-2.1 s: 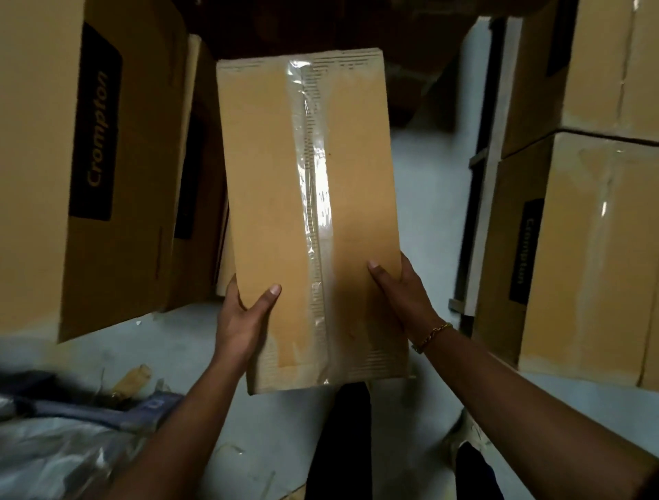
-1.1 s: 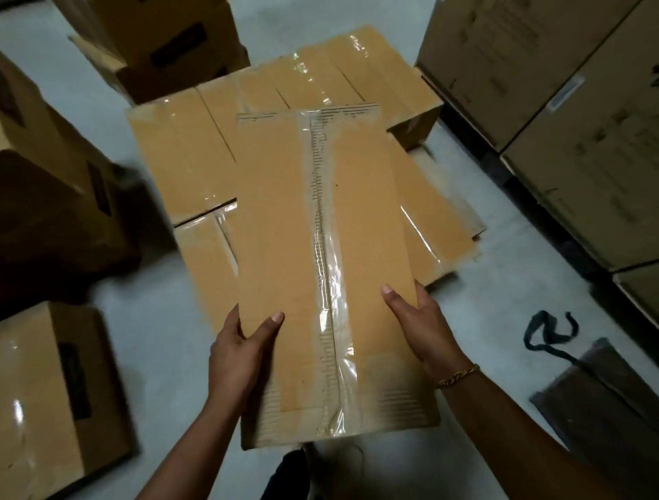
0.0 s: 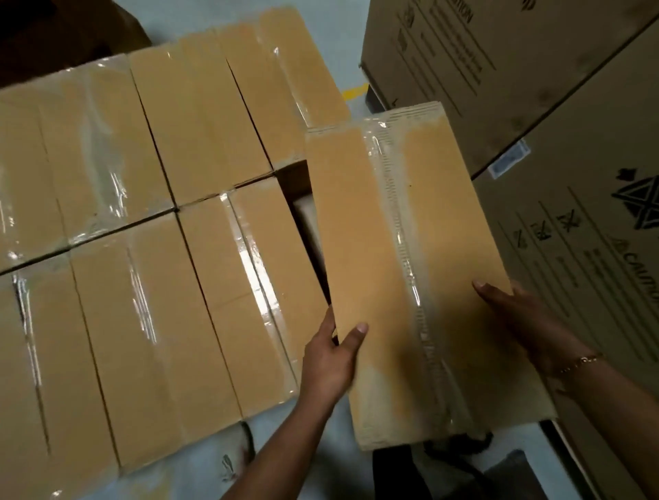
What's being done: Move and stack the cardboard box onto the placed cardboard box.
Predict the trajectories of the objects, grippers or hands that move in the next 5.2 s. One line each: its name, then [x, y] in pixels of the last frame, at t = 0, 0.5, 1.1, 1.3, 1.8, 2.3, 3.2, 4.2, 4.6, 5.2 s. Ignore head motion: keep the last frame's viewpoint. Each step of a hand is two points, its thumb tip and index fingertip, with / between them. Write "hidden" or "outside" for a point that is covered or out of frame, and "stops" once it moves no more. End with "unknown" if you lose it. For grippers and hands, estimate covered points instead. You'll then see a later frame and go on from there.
taped brown cardboard box: [414, 266] [391, 246] [375, 251] [374, 251] [368, 250] [367, 251] [359, 238] [360, 240] [352, 254] [352, 254]
left hand: [365, 322]/[348, 299] [362, 302]/[347, 293] [356, 304]/[339, 307] [352, 305]/[336, 304] [347, 309]/[334, 307] [368, 355]/[372, 373] [360, 345]/[364, 352] [361, 351]/[363, 375] [292, 338]/[289, 348] [24, 493]/[3, 461]
right hand: [473, 279]/[474, 275] [436, 261]/[441, 253] [415, 262]/[417, 259] [415, 268]/[418, 262] [411, 267]/[413, 262] [407, 262]/[409, 255] [401, 247]/[401, 241] [395, 248]/[409, 228] [359, 266]/[372, 236] [189, 374]/[222, 299]

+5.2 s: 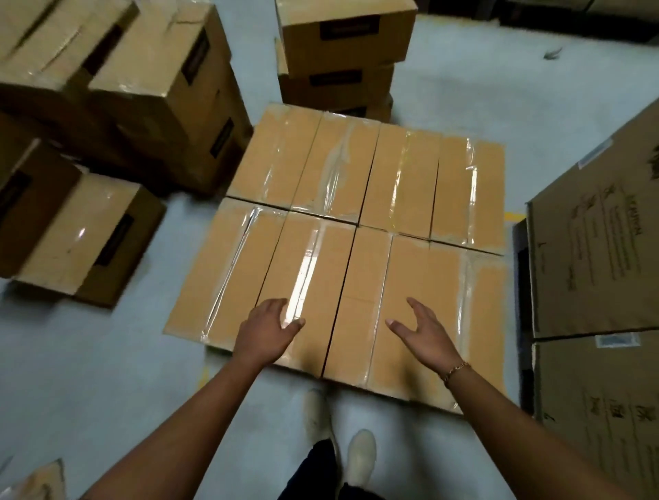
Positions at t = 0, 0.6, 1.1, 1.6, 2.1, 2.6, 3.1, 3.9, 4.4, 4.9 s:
taped brown cardboard box: [91, 237] [91, 237] [91, 237] [91, 237] [91, 237] [91, 237] [96, 230] [104, 236] [77, 230] [11, 211]
left hand: [302, 317]/[286, 298] [92, 326]/[67, 298] outside outside outside [17, 256]/[14, 254] [39, 260]/[27, 256] [52, 255]/[52, 257] [5, 243]/[11, 244] outside
right hand: [389, 318]/[408, 295] [230, 319]/[255, 270] [35, 329]/[81, 300] outside/[15, 256] outside/[20, 234] [53, 254]/[71, 257] [78, 263]/[86, 267] [82, 257]/[108, 259] [51, 245]/[79, 248] outside

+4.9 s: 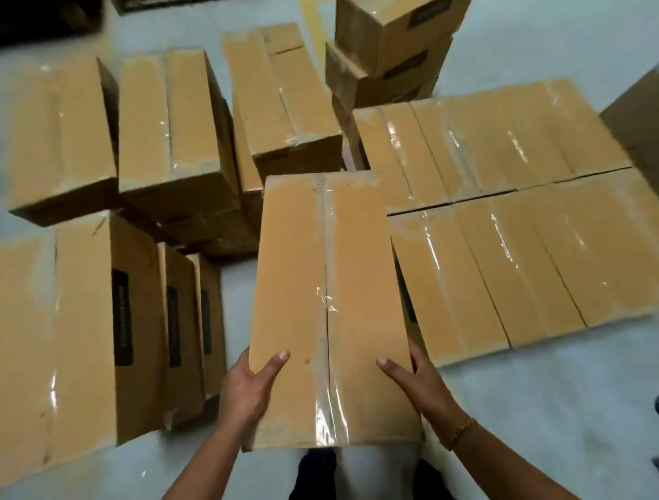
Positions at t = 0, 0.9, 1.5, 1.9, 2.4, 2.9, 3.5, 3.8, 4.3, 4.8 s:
taped brown cardboard box: [329, 307] outside outside outside outside outside outside outside outside outside
left hand: [283, 350]/[267, 343] outside outside outside outside outside outside/[655, 138] outside/[628, 145] outside/[627, 164] outside/[612, 135]
right hand: [378, 361]/[389, 337] outside outside outside outside outside outside outside outside outside

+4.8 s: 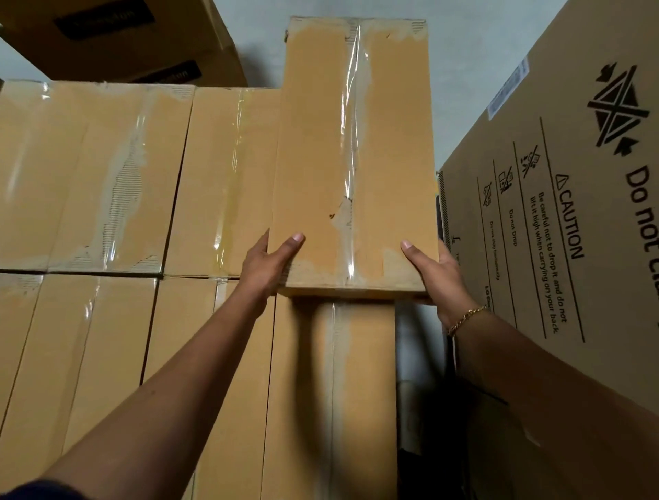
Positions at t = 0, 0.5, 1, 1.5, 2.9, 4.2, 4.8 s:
taped brown cardboard box: [355, 160] [349, 138] [344, 141] [342, 142] [350, 149] stops
left hand: [302, 229]/[266, 229] [296, 203]/[258, 206] [291, 208]/[255, 211] [292, 209]/[254, 211] unknown
right hand: [403, 240]/[421, 235] [397, 209]/[412, 206] [388, 214]/[405, 210] [388, 216]/[405, 212] unknown

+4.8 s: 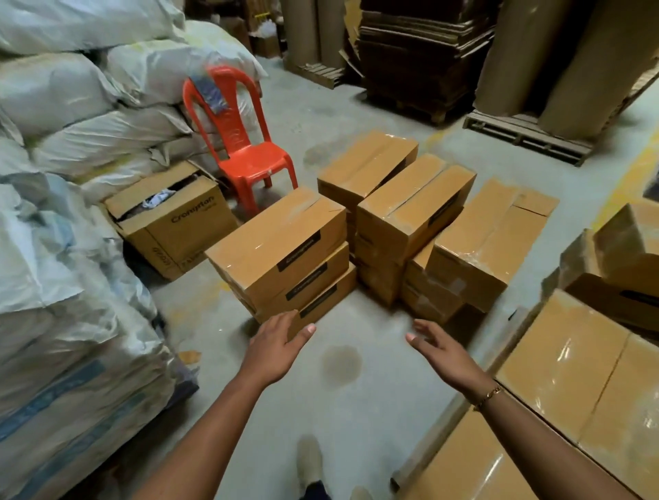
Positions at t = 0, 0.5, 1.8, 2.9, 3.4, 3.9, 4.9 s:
taped brown cardboard box: [278, 244] [278, 244] [292, 250] [385, 443] outside outside outside
left hand: [311, 323]/[297, 308] [298, 233]/[290, 231] [248, 228]/[246, 228] [331, 383]/[346, 370] outside/[511, 473] outside outside
right hand: [407, 333]/[413, 321] [360, 256]/[369, 259] [272, 247]/[284, 253] [334, 494]/outside outside outside outside

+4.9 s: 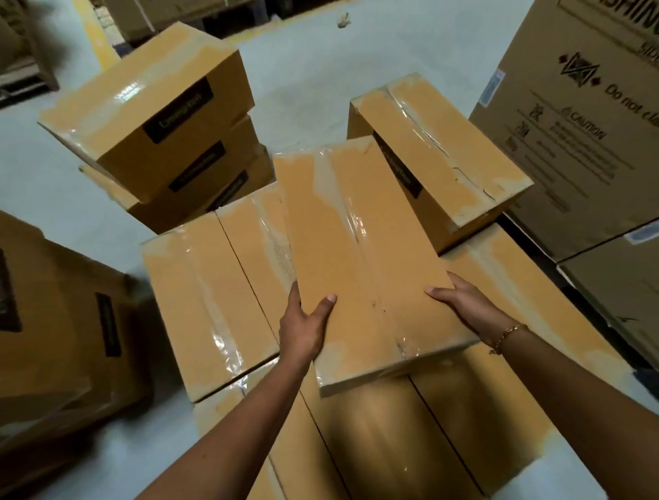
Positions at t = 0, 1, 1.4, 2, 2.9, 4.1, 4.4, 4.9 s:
taped brown cardboard box: [366, 260] [353, 241] [360, 220] [363, 210] [361, 199] stops
left hand: [332, 293]/[300, 276] [351, 291]/[329, 284] [360, 266]/[330, 265] [373, 255]/[340, 257] [372, 238]/[339, 243] [382, 236]/[345, 238] [351, 255]/[320, 242] [217, 309]/[202, 268]
right hand: [423, 285]/[432, 275] [422, 280]/[430, 271] [432, 257]/[434, 257] [431, 255]/[431, 258] [427, 229]/[431, 241] [433, 235]/[452, 238] [418, 251]/[448, 244] [284, 304]/[326, 282]

